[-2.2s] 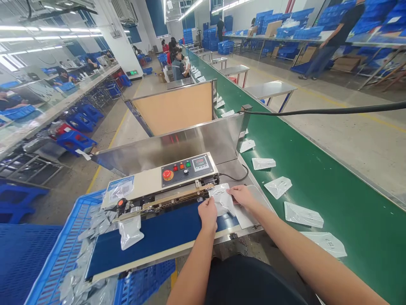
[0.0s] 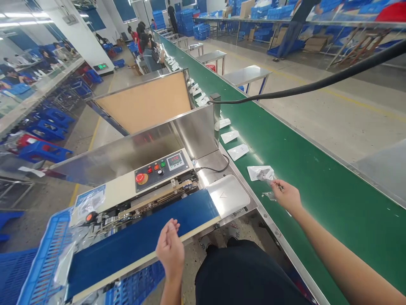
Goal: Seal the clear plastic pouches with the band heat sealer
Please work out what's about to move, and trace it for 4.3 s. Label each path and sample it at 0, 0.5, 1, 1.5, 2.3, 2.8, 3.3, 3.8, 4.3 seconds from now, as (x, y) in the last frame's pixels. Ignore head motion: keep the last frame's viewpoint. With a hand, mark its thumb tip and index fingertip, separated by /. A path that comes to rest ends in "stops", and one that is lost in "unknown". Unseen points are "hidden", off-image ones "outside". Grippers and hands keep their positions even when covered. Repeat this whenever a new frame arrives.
clear plastic pouch: (268, 178) (210, 200) (190, 203) (164, 219) (164, 219) (164, 219) hidden hidden hidden
clear plastic pouch: (270, 195) (224, 215) (203, 212) (193, 221) (207, 203) (194, 200) (164, 219) stops
clear plastic pouch: hidden (228, 221) (203, 218) (176, 245) (221, 226) (206, 213) (198, 223) (202, 216) (197, 197)
left hand: (172, 224)/(174, 220) (207, 194)/(213, 204) (188, 193)/(190, 207) (202, 213)/(204, 209) (203, 195)/(205, 209) (189, 197)/(189, 210) (185, 217)/(181, 210) (204, 202)/(212, 208) (197, 191)/(197, 200)
right hand: (270, 183)/(270, 185) (220, 191)/(225, 195) (199, 191)/(207, 191) (193, 195)/(200, 197) (217, 190)/(225, 195) (200, 191)/(208, 192) (204, 185)/(208, 187) (216, 198)/(218, 202) (207, 186)/(213, 190)

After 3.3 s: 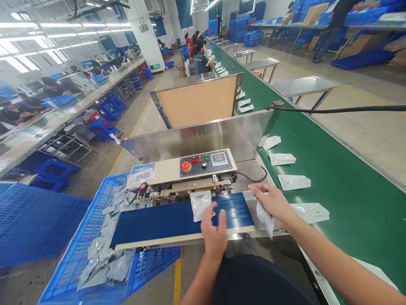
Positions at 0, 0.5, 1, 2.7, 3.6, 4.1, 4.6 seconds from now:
clear plastic pouch: (265, 218) (261, 212) (243, 194) (147, 209) hidden hidden hidden
clear plastic pouch: (294, 181) (294, 181) (294, 181) hidden (265, 202) (230, 197) (201, 203)
clear plastic pouch: (309, 212) (309, 212) (309, 212) hidden (283, 220) (248, 207) (250, 210)
clear plastic pouch: (374, 273) (374, 273) (374, 273) hidden (307, 228) (265, 209) (269, 222)
left hand: (223, 211)/(217, 203) (246, 203)/(251, 212) (233, 190)/(232, 200) (197, 215)/(196, 212) (252, 194)/(253, 203) (225, 188)/(225, 194) (247, 208)/(247, 204)
right hand: (248, 187)/(249, 190) (261, 203)/(259, 209) (245, 188)/(251, 194) unknown

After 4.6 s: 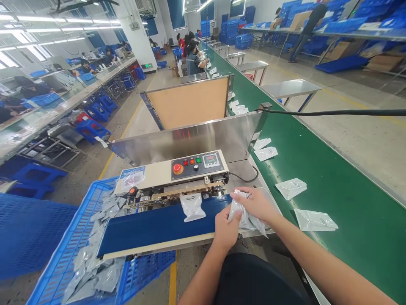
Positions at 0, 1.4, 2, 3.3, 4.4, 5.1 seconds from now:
clear plastic pouch: (240, 212) (200, 208) (200, 208) hidden hidden hidden
clear plastic pouch: (257, 224) (258, 223) (245, 213) (185, 205) (185, 205) hidden
clear plastic pouch: (266, 153) (266, 153) (266, 153) (266, 153) (303, 187) (243, 201)
clear plastic pouch: (291, 188) (291, 188) (291, 188) (291, 188) (306, 203) (263, 218)
clear plastic pouch: (315, 220) (315, 220) (315, 220) (315, 220) (329, 208) (286, 219)
left hand: (238, 210)/(238, 205) (204, 210)/(200, 204) (236, 206)/(238, 201) (174, 211)/(172, 208) (191, 223)/(189, 222) (232, 195)/(228, 209)
right hand: (235, 192)/(235, 192) (239, 196)/(240, 196) (247, 206)/(244, 208) (359, 238)/(365, 246) (304, 194)/(301, 196) (248, 194)/(253, 201)

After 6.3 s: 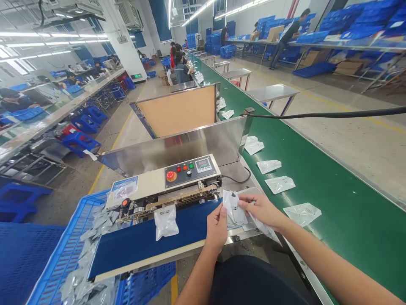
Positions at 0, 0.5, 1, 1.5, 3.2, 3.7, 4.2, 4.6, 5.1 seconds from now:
clear plastic pouch: (233, 209) (237, 205) (211, 207) (179, 217) hidden hidden hidden hidden hidden
clear plastic pouch: (264, 227) (264, 222) (247, 220) (228, 217) (166, 214) (166, 214) (166, 214) hidden hidden
clear plastic pouch: (269, 166) (269, 166) (269, 166) (269, 166) (269, 166) (269, 166) (317, 201) (264, 194) (226, 199)
clear plastic pouch: (280, 184) (280, 184) (280, 184) (280, 184) (280, 184) (336, 207) (328, 206) (275, 203) (245, 212)
clear plastic pouch: (302, 213) (302, 213) (302, 213) (302, 213) hidden (327, 258) (318, 239) (278, 214) (259, 218)
left hand: (225, 206)/(228, 200) (227, 197)/(228, 201) (203, 201)/(204, 204) (228, 212)/(233, 210) (186, 207)/(184, 204) (181, 218)/(179, 216) (192, 213)/(190, 211) (240, 209)/(237, 201) (219, 197)/(221, 208)
right hand: (237, 198)/(235, 198) (243, 195)/(249, 202) unknown

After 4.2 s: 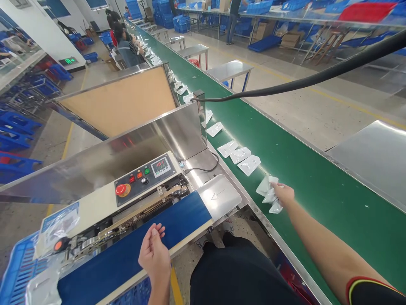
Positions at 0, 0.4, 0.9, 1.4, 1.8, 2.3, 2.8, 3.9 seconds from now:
clear plastic pouch: (266, 186) (199, 215) (185, 206) (162, 224) (162, 224) (162, 224) (162, 224) hidden
clear plastic pouch: (270, 197) (209, 226) (196, 226) (188, 236) (188, 235) (192, 203) (166, 220) (166, 220)
clear plastic pouch: (276, 207) (224, 224) (212, 227) (200, 251) (208, 270) (212, 225) (195, 247) (185, 208)
left hand: (155, 229)/(156, 225) (203, 209)/(202, 200) (186, 199)/(191, 208) (186, 224)/(177, 212) (190, 213)/(201, 212) (188, 194)/(191, 206) (172, 226)/(168, 218) unknown
right hand: (271, 182)/(274, 184) (227, 194)/(227, 198) (194, 194)/(205, 193) (188, 201)/(193, 201) (199, 208)/(204, 211) (199, 190)/(208, 193) (190, 196)/(196, 199) (196, 186)/(203, 191)

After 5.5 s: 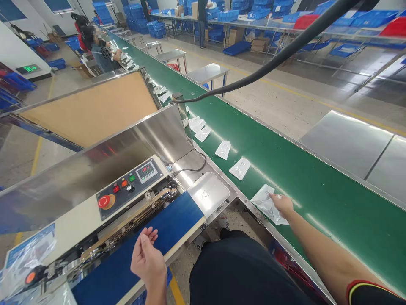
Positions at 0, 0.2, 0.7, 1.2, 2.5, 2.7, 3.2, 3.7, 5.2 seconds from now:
clear plastic pouch: (263, 197) (248, 181) (146, 250) (133, 245) outside outside hidden hidden hidden
clear plastic pouch: (271, 208) (255, 194) (196, 231) (177, 228) (181, 205) (171, 214) (140, 245) (140, 245) hidden
clear plastic pouch: (280, 218) (269, 207) (207, 243) (178, 237) (196, 217) (180, 224) (162, 242) (180, 214) (91, 283)
clear plastic pouch: (240, 168) (240, 168) (240, 168) (240, 168) (240, 168) (240, 168) (240, 168) (240, 168) (286, 214)
clear plastic pouch: (223, 150) (223, 150) (223, 150) (223, 150) (223, 150) (223, 150) (223, 150) (223, 150) (275, 202)
left hand: (144, 235)/(146, 230) (165, 225)/(167, 220) (186, 201)/(193, 211) (166, 209)/(170, 221) (179, 199)/(182, 210) (167, 207)/(175, 213) (189, 222)/(190, 213) (183, 197)/(187, 207) (148, 231)/(149, 227)
right hand: (270, 193)/(271, 197) (256, 183)/(255, 184) (201, 193)/(207, 198) (180, 198)/(188, 197) (191, 191)/(197, 190) (178, 198)/(186, 198) (178, 200)/(184, 201) (196, 191)/(201, 196) (276, 192)/(279, 192)

